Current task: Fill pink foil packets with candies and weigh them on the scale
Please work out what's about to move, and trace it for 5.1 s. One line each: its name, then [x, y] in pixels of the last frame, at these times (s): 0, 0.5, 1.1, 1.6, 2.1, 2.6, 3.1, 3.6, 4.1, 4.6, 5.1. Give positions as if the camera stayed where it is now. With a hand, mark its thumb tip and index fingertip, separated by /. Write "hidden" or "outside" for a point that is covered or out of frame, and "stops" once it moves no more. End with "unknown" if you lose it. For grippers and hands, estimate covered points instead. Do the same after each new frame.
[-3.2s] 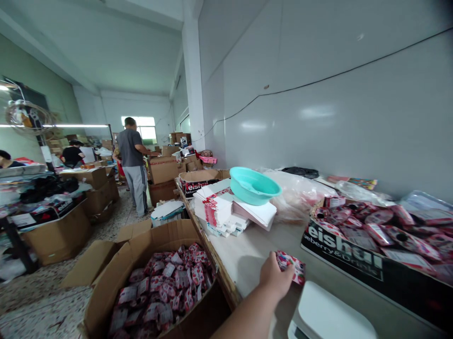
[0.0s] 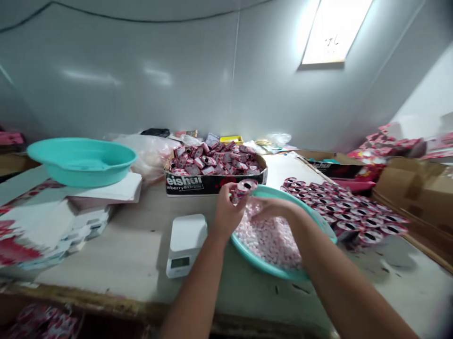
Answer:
pink foil candy packet: [243, 191] [247, 203] [246, 204] [248, 206] [246, 203] [247, 201] [244, 197] [249, 204] stops
handful of pale pink candies: hidden hidden hidden [262, 196] [260, 193] [259, 206] [257, 217] [261, 204] [264, 191] [257, 191] [261, 190]
left hand: [244, 199]/[235, 189] [246, 210]/[246, 195] [243, 210]/[247, 199] [247, 212]/[249, 201] [252, 209]/[248, 202] [250, 208]/[248, 198] [247, 204]/[244, 193] [245, 210]/[248, 199] [246, 210]/[249, 200] [250, 206]/[248, 200] [250, 206]/[249, 201]
right hand: [254, 219]/[247, 203] [258, 229]/[249, 213] [262, 214]/[257, 208] [255, 202]/[254, 198] [254, 198]/[251, 195] [261, 186]/[259, 186] [258, 237]/[251, 216] [264, 222]/[258, 215] [256, 196]/[256, 190] [253, 196]/[246, 188] [249, 190]/[248, 186]

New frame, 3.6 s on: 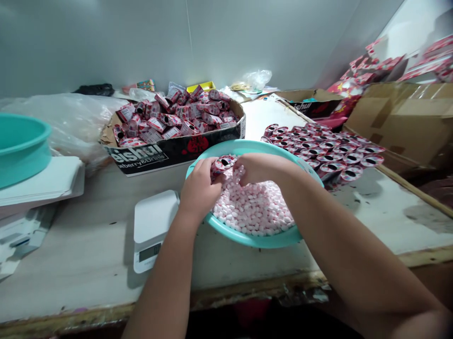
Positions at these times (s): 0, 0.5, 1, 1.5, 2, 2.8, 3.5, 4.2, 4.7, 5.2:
pink foil candy packet: [222, 169] [221, 171] [218, 168] [219, 168] [218, 165] [215, 165] [213, 164] [218, 167] stops
handful of pale pink candies: [238, 165] [240, 147] [231, 150] [234, 147] hidden hidden hidden [237, 146] [227, 150] hidden
left hand: [219, 177]/[221, 162] [220, 177]/[222, 163] [224, 172]/[221, 164] [224, 172]/[221, 165] [222, 171]/[221, 162] [222, 168]/[218, 159] [217, 171]/[214, 158] [218, 175]/[217, 164] [223, 172]/[219, 164] [222, 170]/[217, 162]
right hand: [243, 185]/[236, 177] [230, 157]/[230, 149] [226, 157]/[216, 149] [217, 151]/[217, 145] [234, 147]/[228, 147] [221, 148]/[220, 140] [239, 188]/[229, 178] [227, 153]/[227, 150] [216, 154]/[217, 152] [214, 148]/[213, 148]

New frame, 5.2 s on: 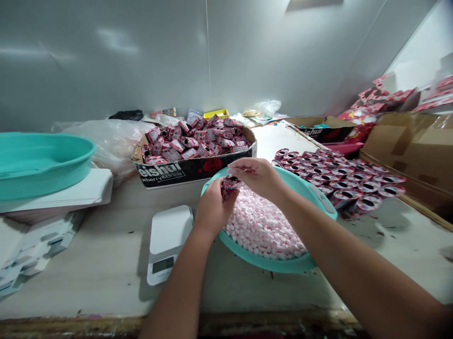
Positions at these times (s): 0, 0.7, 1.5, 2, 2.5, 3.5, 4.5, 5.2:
handful of pale pink candies: hidden hidden hidden hidden [245, 194] hidden [238, 176] hidden
right hand: [230, 171]/[228, 169] [237, 169]/[232, 168] [239, 175]/[235, 176] [235, 171]/[234, 172] [244, 201]/[241, 193] [245, 171]/[249, 174] [231, 165]/[232, 170] [247, 147]/[231, 156]

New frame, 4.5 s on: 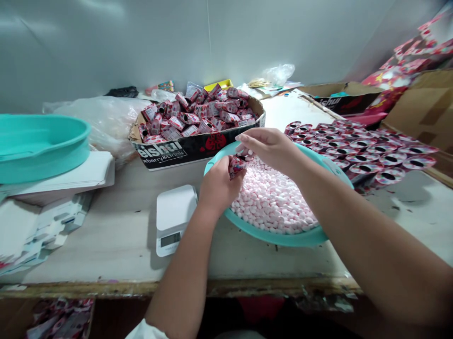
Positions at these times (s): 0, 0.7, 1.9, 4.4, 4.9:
right hand: [236, 137]/[237, 145] [255, 114]/[236, 129] [244, 153]/[241, 157] unknown

